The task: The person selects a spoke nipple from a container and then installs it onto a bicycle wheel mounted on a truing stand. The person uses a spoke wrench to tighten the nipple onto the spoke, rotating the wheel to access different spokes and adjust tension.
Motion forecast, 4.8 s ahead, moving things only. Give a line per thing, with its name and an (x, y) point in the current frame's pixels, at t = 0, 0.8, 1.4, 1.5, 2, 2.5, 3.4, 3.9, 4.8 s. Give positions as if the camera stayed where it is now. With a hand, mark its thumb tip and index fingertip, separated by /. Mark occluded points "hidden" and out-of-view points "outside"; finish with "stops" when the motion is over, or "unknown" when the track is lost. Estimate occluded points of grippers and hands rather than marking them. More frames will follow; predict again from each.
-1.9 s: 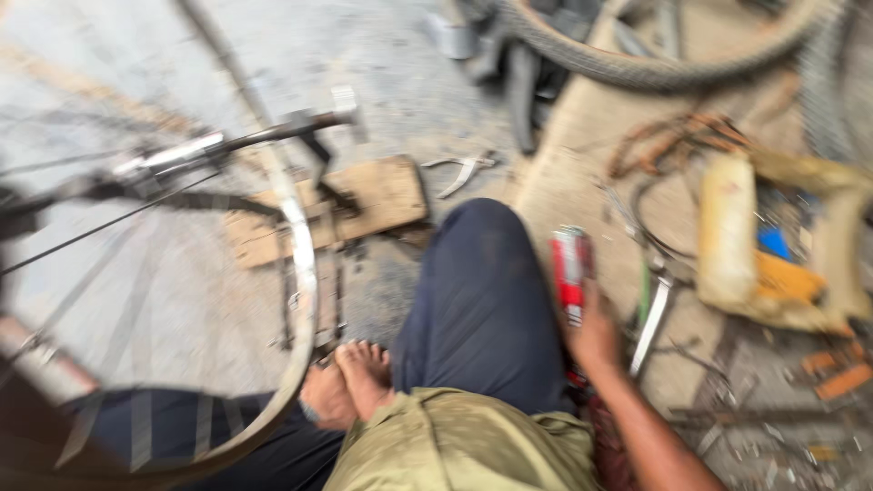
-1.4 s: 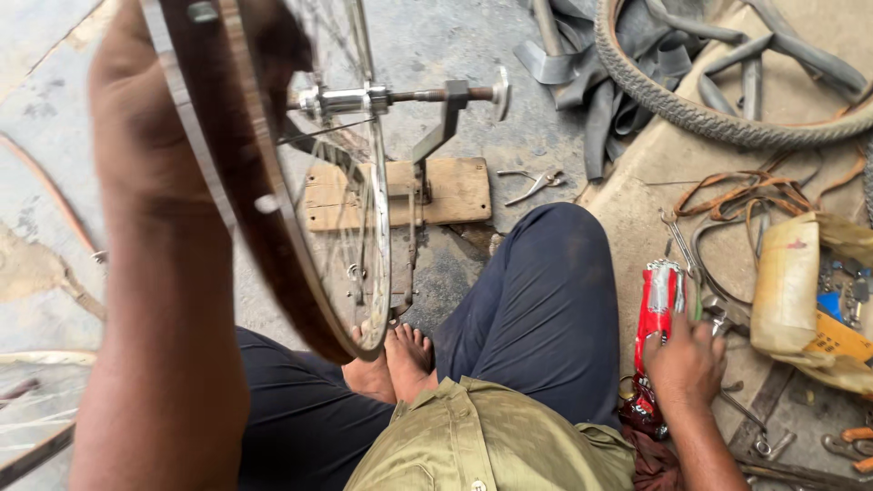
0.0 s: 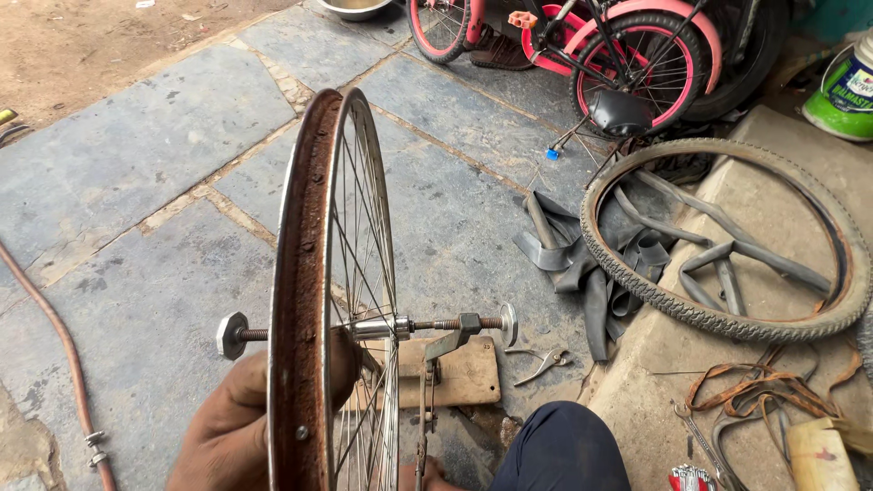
rusty spoked bicycle wheel: (334, 314) (296, 397) (327, 387) (328, 388) (330, 385) (335, 371) (330, 327) (303, 339) (268, 397)
round metal spoke wrench: hidden (406, 360) (364, 343) (362, 340) (356, 338) (347, 340) hidden hidden hidden
left hand: (294, 407)/(315, 381) (237, 384)/(291, 349) (292, 362)/(302, 333) (293, 362)/(295, 328) (294, 359)/(303, 325) (294, 360)/(290, 310) (288, 382)/(273, 311) (264, 412)/(241, 339) (242, 467)/(211, 381)
right hand: (438, 476)/(439, 464) (407, 391)/(416, 366) (347, 370)/(360, 345) (346, 369)/(361, 341) (347, 367)/(352, 340) (339, 368)/(343, 337) (325, 353)/(334, 321) (359, 377)/(356, 347) (277, 401)/(295, 374)

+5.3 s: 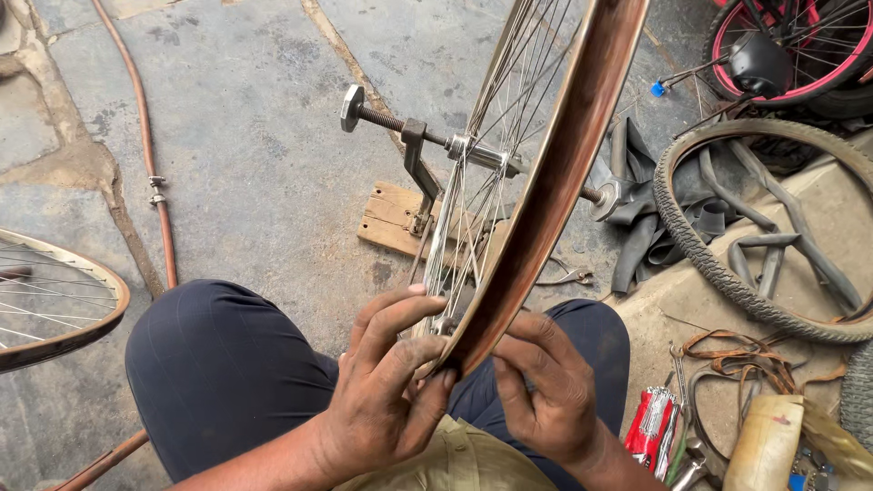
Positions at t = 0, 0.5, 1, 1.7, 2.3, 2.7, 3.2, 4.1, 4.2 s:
rusty spoked bicycle wheel: (511, 164) (507, 202) (511, 195) (548, 198) (550, 195) (545, 201) stops
round metal spoke wrench: hidden (424, 351) (437, 344) (442, 290) (443, 313) (443, 285) (441, 295) (443, 288) (443, 287)
left hand: (445, 369)/(448, 336) (407, 400)/(409, 389) (423, 394)/(423, 384) (439, 294)/(442, 274) (444, 323)/(461, 317) (449, 289)/(440, 282) (442, 303)/(452, 291) (451, 302)/(437, 293) (453, 301)/(439, 290)
right hand: (492, 355)/(490, 334) (429, 419)/(433, 395) (453, 407)/(456, 386) (458, 390)/(468, 351) (471, 388)/(484, 346) (467, 377)/(466, 344) (461, 383)/(472, 343) stops

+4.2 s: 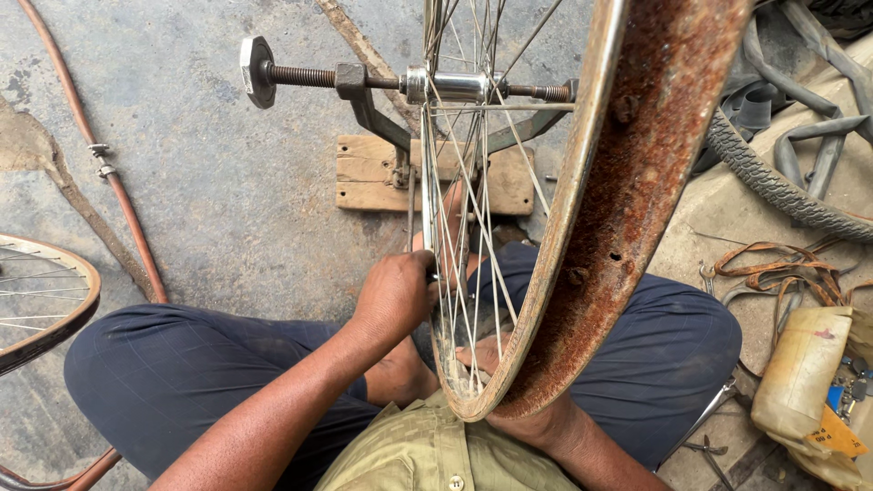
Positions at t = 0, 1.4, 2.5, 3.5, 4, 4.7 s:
rusty spoked bicycle wheel: (539, 157) (529, 156) (514, 142) (511, 126) (477, 109) (492, 113)
round metal spoke wrench: (431, 270) (429, 275) (410, 265) (464, 232) (548, 180) hidden
left hand: (444, 285)/(427, 272) (429, 287)/(424, 269) (413, 270)/(415, 250) (394, 281)/(384, 288) (371, 109)/(371, 114) (380, 124)/(375, 134)
right hand: (457, 398)/(464, 354) (448, 396)/(457, 351) (481, 350)/(485, 323) (475, 277)/(481, 287) outside (476, 310)/(482, 292)

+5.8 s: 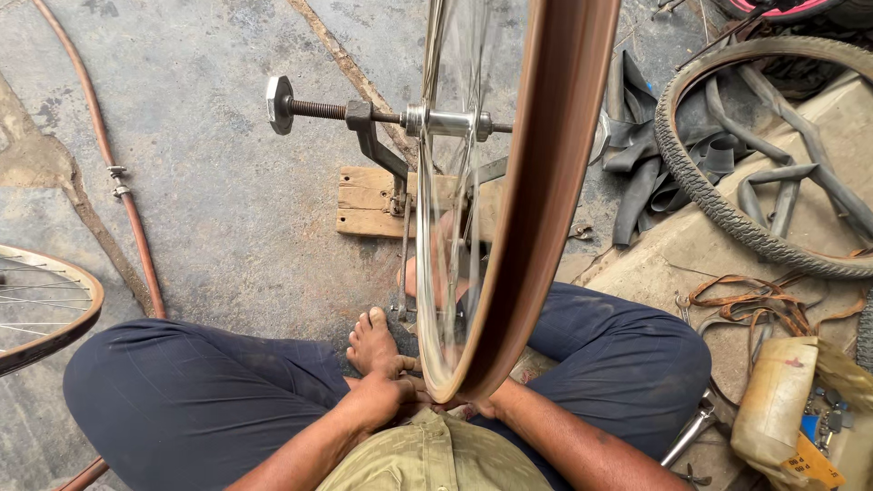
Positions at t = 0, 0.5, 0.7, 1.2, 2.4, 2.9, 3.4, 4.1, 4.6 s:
left hand: (412, 378)/(419, 367) (390, 304)/(388, 320) (393, 307)/(389, 318) (394, 307)/(391, 312) (392, 325)/(384, 309) (420, 371)/(421, 349) (417, 373)/(418, 347) (440, 413)/(424, 370) (427, 395)/(423, 369)
right hand: (439, 381)/(441, 369) (460, 310)/(460, 314) (458, 316)/(455, 318) (457, 316)/(457, 318) (461, 309)/(460, 313) (463, 306)/(462, 310) (468, 305)/(466, 310) (475, 299)/(478, 308) (475, 300)/(475, 305)

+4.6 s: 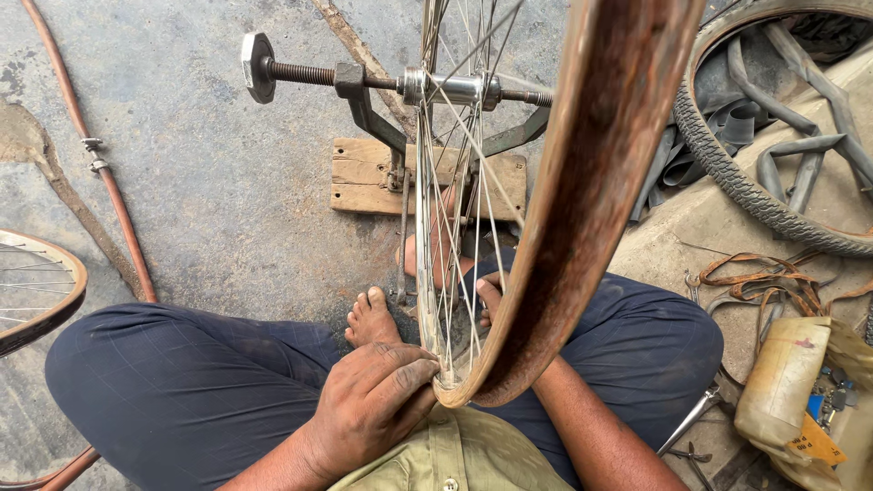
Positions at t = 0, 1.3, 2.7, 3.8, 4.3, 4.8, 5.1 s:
rusty spoked bicycle wheel: (518, 150) (498, 123) (488, 120) (488, 118) (505, 112) (538, 145) (506, 149)
left hand: (432, 390)/(428, 364) (438, 395)/(434, 365) (431, 382)/(428, 355) (433, 386)/(428, 358) (432, 380)/(427, 346) (426, 374)/(423, 343) (407, 323)/(412, 298)
right hand: (479, 285)/(480, 290) (451, 271)/(454, 256) (453, 276)/(450, 263) (445, 294)/(441, 268) (442, 295)/(431, 288) (435, 305)/(424, 297) (449, 285)/(439, 270)

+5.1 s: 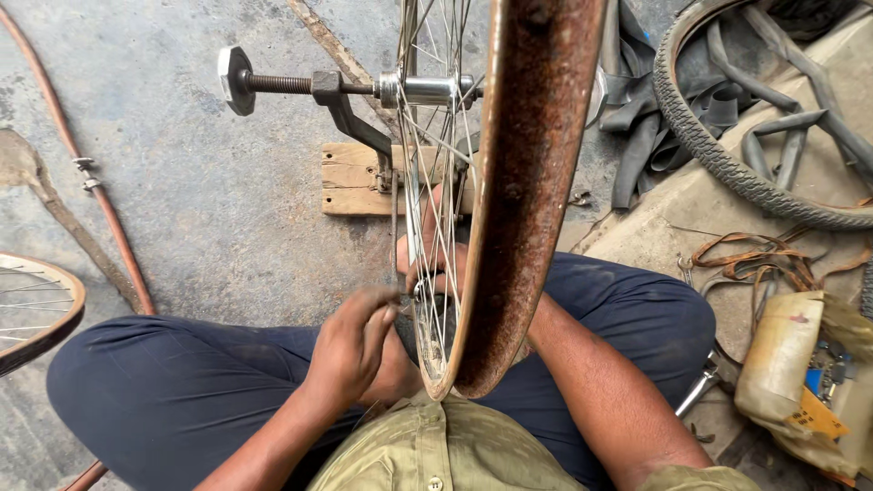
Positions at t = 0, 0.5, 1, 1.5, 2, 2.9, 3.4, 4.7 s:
rusty spoked bicycle wheel: (484, 143) (494, 147) (485, 147) (487, 144) (499, 146) (502, 148) (506, 147) (511, 145)
left hand: (394, 318)/(398, 294) (419, 308)/(441, 294) (426, 314)/(437, 295) (404, 281)/(412, 271) (408, 274)/(411, 260) (413, 280)/(414, 264) (420, 283)/(426, 270) (423, 295)/(424, 289)
right hand: (436, 280)/(426, 266) (455, 384)/(453, 346) (441, 377)/(442, 351) (438, 382)/(442, 346) (444, 391)/(448, 356) (444, 397)/(451, 358) (446, 397)/(451, 359) (432, 371)/(440, 323)

